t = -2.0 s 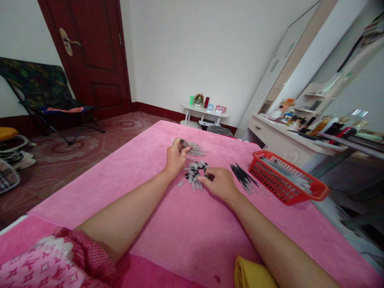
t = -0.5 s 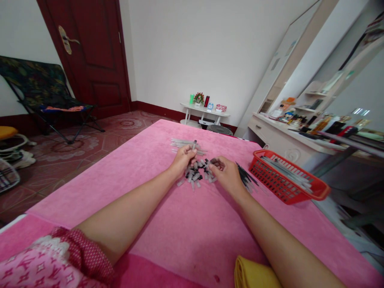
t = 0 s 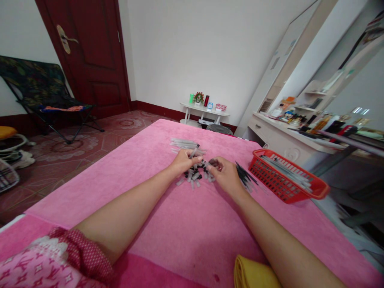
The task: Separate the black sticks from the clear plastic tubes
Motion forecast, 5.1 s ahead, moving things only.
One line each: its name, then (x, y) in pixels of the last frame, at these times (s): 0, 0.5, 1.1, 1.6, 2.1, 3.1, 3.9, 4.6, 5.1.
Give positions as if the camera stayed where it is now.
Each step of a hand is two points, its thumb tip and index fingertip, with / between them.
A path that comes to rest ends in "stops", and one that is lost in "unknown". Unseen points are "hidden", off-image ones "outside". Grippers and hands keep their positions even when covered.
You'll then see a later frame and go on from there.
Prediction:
clear pen with black end: (192, 155) (189, 153) (185, 150) (192, 154) (203, 157) (240, 145) hidden hidden hidden
small clear pen cap: (208, 165) (208, 165) (207, 164) (206, 164) (215, 162) (249, 151) hidden hidden hidden
right hand: (210, 166)/(209, 166) (210, 166)/(208, 165) (208, 167)/(207, 167) (209, 167)/(207, 167) (216, 164)/(213, 163) (245, 151)/(242, 150) (237, 160)/(233, 159) (232, 166)/(229, 165) (237, 174)/(239, 174)

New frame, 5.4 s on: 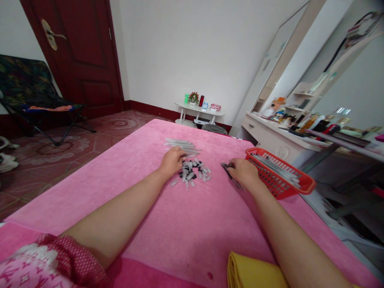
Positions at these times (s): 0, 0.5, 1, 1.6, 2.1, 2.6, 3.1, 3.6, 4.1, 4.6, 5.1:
clear plastic pen tube: hidden (187, 159) (190, 160) (175, 151) (177, 151) (179, 154) (181, 155) (182, 156) (184, 158) (185, 159) hidden
thin black refill stick: (231, 174) (215, 165) (216, 163) hidden hidden hidden hidden (221, 172) stops
left hand: (184, 158)/(189, 157) (190, 162)/(195, 161) (194, 164)/(200, 164) (180, 149)/(184, 146) (182, 150)/(186, 147) (185, 152)/(187, 149) (187, 154)/(190, 152) (187, 156)/(191, 153) (190, 158)/(193, 155) (190, 160)/(195, 156) (191, 161)/(195, 159)
right hand: (230, 168)/(229, 168) (215, 167)/(209, 165) (212, 165)/(208, 162) (205, 167)/(200, 165) (196, 178)/(193, 172) (197, 179)/(195, 175) (197, 179)/(196, 177) stops

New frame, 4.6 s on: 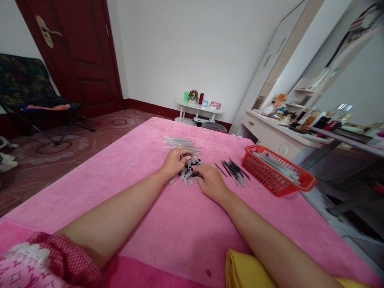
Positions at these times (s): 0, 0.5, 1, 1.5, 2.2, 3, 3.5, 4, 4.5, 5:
left hand: (189, 157)/(194, 154) (190, 158)/(194, 156) (190, 159)/(195, 157) (190, 159)/(195, 157) (191, 160)/(195, 159) (192, 161)/(196, 160) stops

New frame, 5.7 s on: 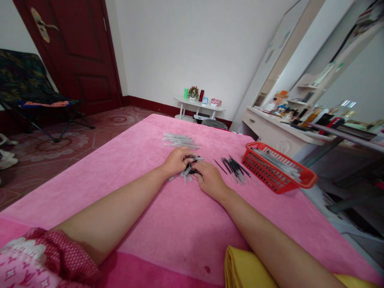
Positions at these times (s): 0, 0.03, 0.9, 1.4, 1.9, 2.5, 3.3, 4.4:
left hand: (192, 160)/(196, 160) (192, 160)/(196, 160) (191, 160)/(197, 160) (191, 160)/(197, 160) (191, 160)/(197, 160) (191, 160)/(198, 160) (192, 160)/(197, 160) (186, 149)/(189, 146)

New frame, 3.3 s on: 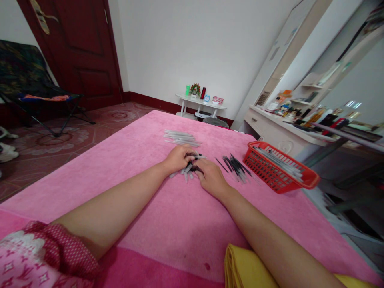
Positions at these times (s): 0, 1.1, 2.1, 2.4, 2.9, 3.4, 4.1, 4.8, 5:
clear plastic pen tube: hidden (181, 146) (183, 147) (187, 151) (191, 153) (190, 153) (192, 154) stops
left hand: (193, 158)/(199, 158) (187, 146)/(190, 143) (189, 146)/(193, 143) (190, 150)/(198, 148) (192, 153)/(198, 151) (193, 153)/(200, 150) (194, 155)/(200, 154) (194, 156)/(200, 156) (193, 157)/(200, 158)
right hand: (197, 172)/(191, 168) (202, 167)/(198, 165) (196, 171)/(196, 167) (201, 167)/(198, 165) (203, 160)/(201, 161) (211, 154)/(209, 154) (208, 157)/(209, 155) (208, 158)/(208, 157) (209, 159)/(208, 161)

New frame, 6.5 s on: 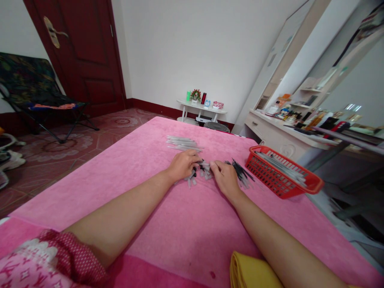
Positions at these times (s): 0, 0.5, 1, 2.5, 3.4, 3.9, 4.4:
clear plastic pen tube: (196, 162) (196, 162) (196, 162) (182, 148) (180, 146) (183, 148) (184, 149)
left hand: (197, 163)/(202, 164) (197, 164)/(203, 164) (197, 163)/(202, 164) (188, 146)/(186, 145) stops
right hand: (210, 163)/(211, 172) (210, 163)/(213, 173) (210, 163)/(211, 171) (198, 176)/(193, 174) (211, 170)/(206, 168) (213, 170)/(213, 169) (215, 181)/(212, 179)

